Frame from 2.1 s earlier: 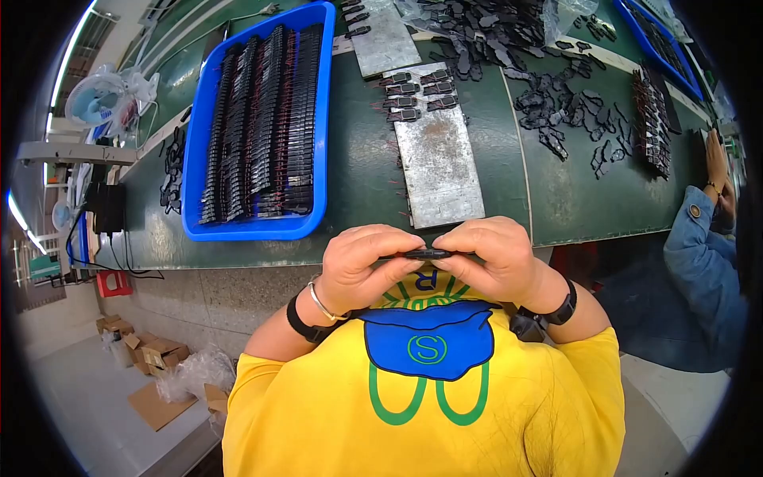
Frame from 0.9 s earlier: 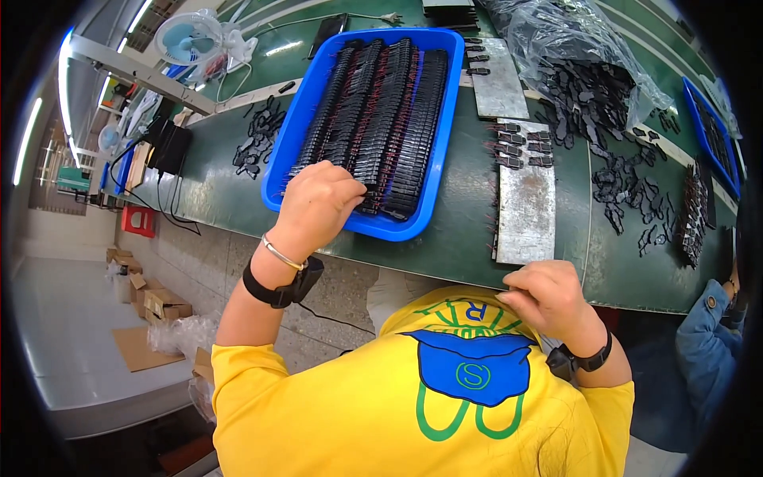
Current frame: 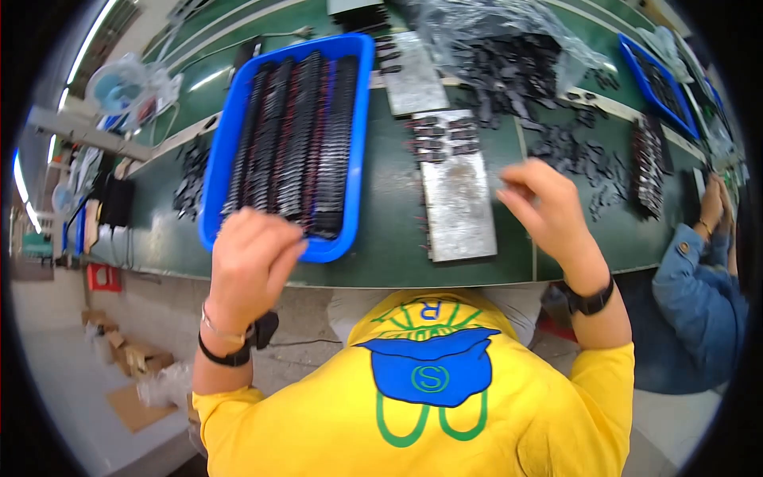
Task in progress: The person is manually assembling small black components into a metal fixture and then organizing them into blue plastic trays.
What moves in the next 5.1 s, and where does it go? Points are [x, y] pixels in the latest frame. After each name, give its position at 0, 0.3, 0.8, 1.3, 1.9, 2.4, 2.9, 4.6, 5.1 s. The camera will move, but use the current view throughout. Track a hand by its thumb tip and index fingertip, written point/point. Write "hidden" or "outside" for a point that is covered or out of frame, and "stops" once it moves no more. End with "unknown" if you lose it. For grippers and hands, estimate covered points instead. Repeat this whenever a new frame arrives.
small black wired component: [465, 149] [478, 149] [474, 244] [466, 266] [464, 268] [463, 257] [458, 263] [443, 273] [450, 273]
flat black plastic cover: [562, 192] [562, 192] [562, 192] [562, 192] [562, 192] [562, 192] [562, 192] [578, 238] [569, 234]
left hand: [303, 247]/[299, 236] [406, 317]/[409, 311] [438, 253]/[440, 247] [450, 265]/[454, 252] [444, 277]/[455, 268] [447, 265]/[454, 253] [442, 253]/[448, 260] [417, 257]/[423, 260] [424, 256]/[430, 261]
right hand: [503, 196]/[508, 181] [478, 153]/[476, 139] [477, 256]/[484, 238] [470, 277]/[474, 256] [471, 280]/[472, 265] [476, 271]/[475, 259] [479, 281]/[473, 265] [582, 244]/[583, 230] [572, 242]/[574, 229]

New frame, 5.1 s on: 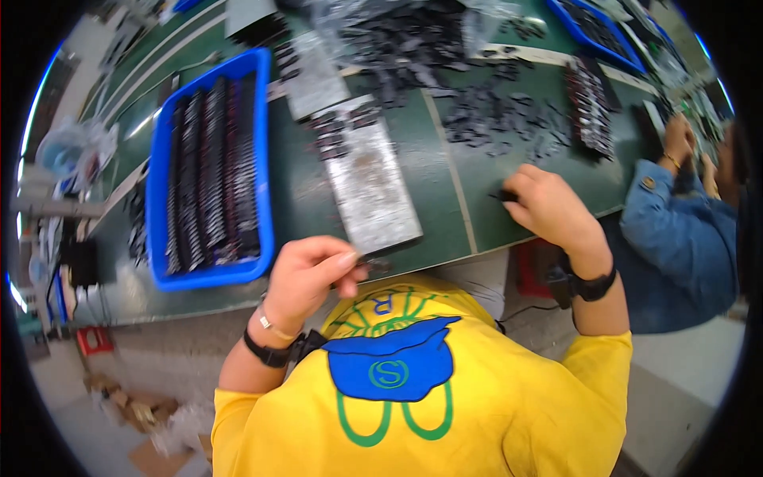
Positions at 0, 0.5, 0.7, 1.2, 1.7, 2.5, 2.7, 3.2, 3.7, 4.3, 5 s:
small black wired component: [376, 265] [385, 248] [382, 249] [381, 250] [381, 250] [374, 256] [375, 261] [383, 265] [384, 265] [389, 269] [224, 251]
flat black plastic cover: [503, 196] [435, 242] [392, 256] [387, 252] [387, 251] [377, 257] [378, 262] [386, 264] [388, 265] [392, 271] [221, 253]
left hand: [346, 253]/[356, 257] [356, 241]/[366, 245] [363, 242]/[373, 246] [360, 246]/[375, 246] [356, 249]/[371, 249] [364, 265]/[363, 254] [360, 270]/[359, 259] [373, 272]/[371, 261] [375, 272]/[372, 258] [361, 277]/[360, 257] [223, 254]/[219, 249]
right hand: [514, 203]/[512, 189] [438, 250]/[437, 230] [408, 265]/[406, 248] [400, 258]/[401, 239] [398, 258]/[401, 238] [388, 264]/[386, 242] [390, 274]/[386, 243] [392, 272]/[393, 256] [395, 271]/[394, 256] [392, 275]/[395, 267] [393, 271]/[396, 258]

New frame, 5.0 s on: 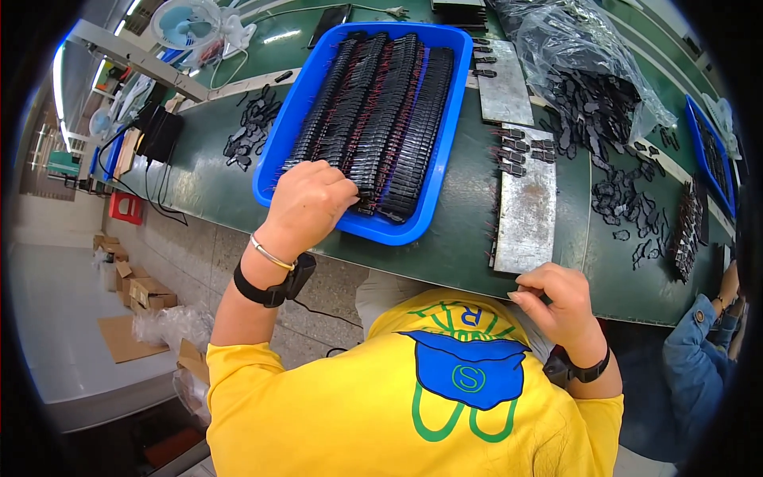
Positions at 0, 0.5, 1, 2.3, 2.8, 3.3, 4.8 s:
small black wired component: [514, 171] [514, 170] [525, 219] [517, 275] [519, 268] [515, 272] [505, 279]
flat black plastic cover: [621, 235] [621, 235] [621, 235] [621, 235] [621, 235] [621, 235] [609, 252]
left hand: [351, 200]/[352, 195] [383, 244]/[381, 235] [492, 252]/[498, 242] [499, 288]/[511, 280] [501, 280]/[510, 258] [504, 263]/[506, 264] [486, 259]/[489, 266]
right hand: [514, 296]/[524, 286] [524, 179]/[526, 167] [531, 233]/[538, 218] [518, 287]/[526, 273] [523, 283]/[530, 272] [528, 287]/[530, 276] [617, 263]/[618, 254]

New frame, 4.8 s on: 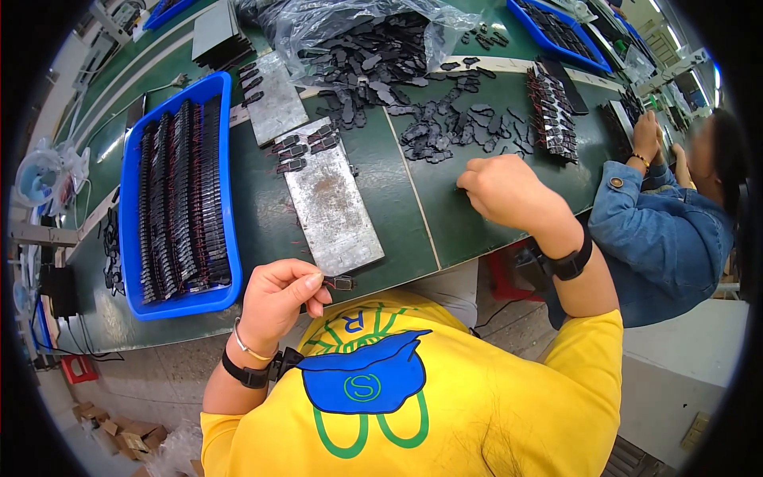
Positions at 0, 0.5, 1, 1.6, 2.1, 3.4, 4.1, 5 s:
small black wired component: [341, 283] [338, 285] [346, 269] [340, 275] [339, 274] [341, 301] [340, 285] [333, 270]
flat black plastic cover: [463, 186] [461, 183] [457, 193] [337, 281] [337, 278] [339, 303] [341, 287] [331, 273]
left hand: [312, 276]/[322, 279] [309, 278]/[319, 281] [320, 266]/[330, 269] [322, 270]/[335, 271] [319, 272]/[336, 272] [338, 312]/[330, 299] [335, 297]/[334, 276] [327, 279]/[332, 262]
right hand: [477, 191]/[474, 182] [472, 189]/[470, 176] [459, 207]/[459, 193] [361, 284]/[348, 268] [365, 281]/[351, 267] [355, 309]/[351, 294] [356, 288]/[353, 279] [362, 284]/[345, 264]

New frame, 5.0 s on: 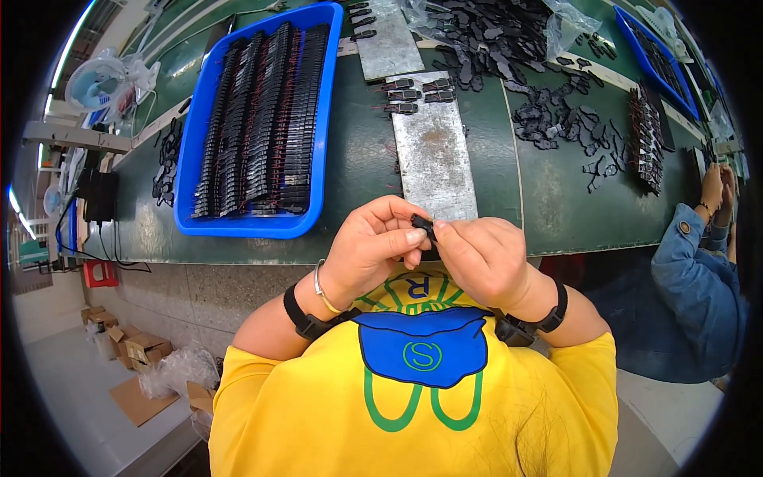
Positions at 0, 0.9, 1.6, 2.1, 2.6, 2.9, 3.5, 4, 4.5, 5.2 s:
small black wired component: [423, 224] [419, 211] [423, 222] [424, 229] [417, 234] [418, 239] [416, 243] [419, 254] stops
flat black plastic cover: [426, 227] [421, 214] [428, 225] [429, 232] [423, 237] [423, 241] [419, 245] [421, 255] stops
left hand: [415, 233]/[423, 216] [411, 214]/[421, 204] [396, 204]/[414, 208] [394, 213]/[415, 220] [391, 228]/[399, 216] [396, 238]/[405, 223] [407, 254]/[410, 230] [412, 264]/[413, 245] [412, 265]/[412, 249] [403, 264]/[409, 240]
right hand: [449, 247]/[441, 222] [443, 228]/[437, 216] [438, 232]/[441, 223] [435, 239]/[441, 228] [430, 243]/[433, 231] [431, 246]/[433, 233] [428, 251]/[431, 236] [426, 261]/[433, 247] [425, 265]/[432, 252] [426, 257]/[429, 240]

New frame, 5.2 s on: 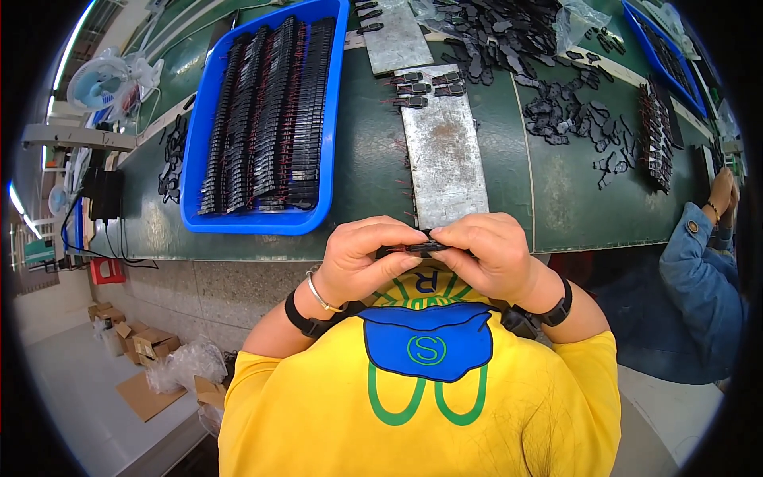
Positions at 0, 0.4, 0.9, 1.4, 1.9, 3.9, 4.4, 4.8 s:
small black wired component: [424, 248] [424, 233] [419, 227] [417, 219] [419, 219] [425, 215] [431, 239] [437, 245]
flat black plastic cover: [428, 249] [426, 234] [422, 230] [420, 221] [422, 222] [429, 217] [435, 239] [441, 246]
left hand: [414, 261]/[419, 236] [415, 245]/[423, 220] [415, 239]/[421, 215] [408, 226]/[417, 208] [404, 212]/[417, 208] [431, 225]/[427, 222] [425, 250]/[427, 232] [410, 250]/[413, 234]
right hand: [437, 254]/[440, 237] [447, 241]/[444, 232] [447, 239]/[439, 229] [443, 232]/[436, 224] [438, 231]/[435, 223] [442, 224]/[441, 209] [444, 246]/[441, 230] [444, 254]/[445, 241]

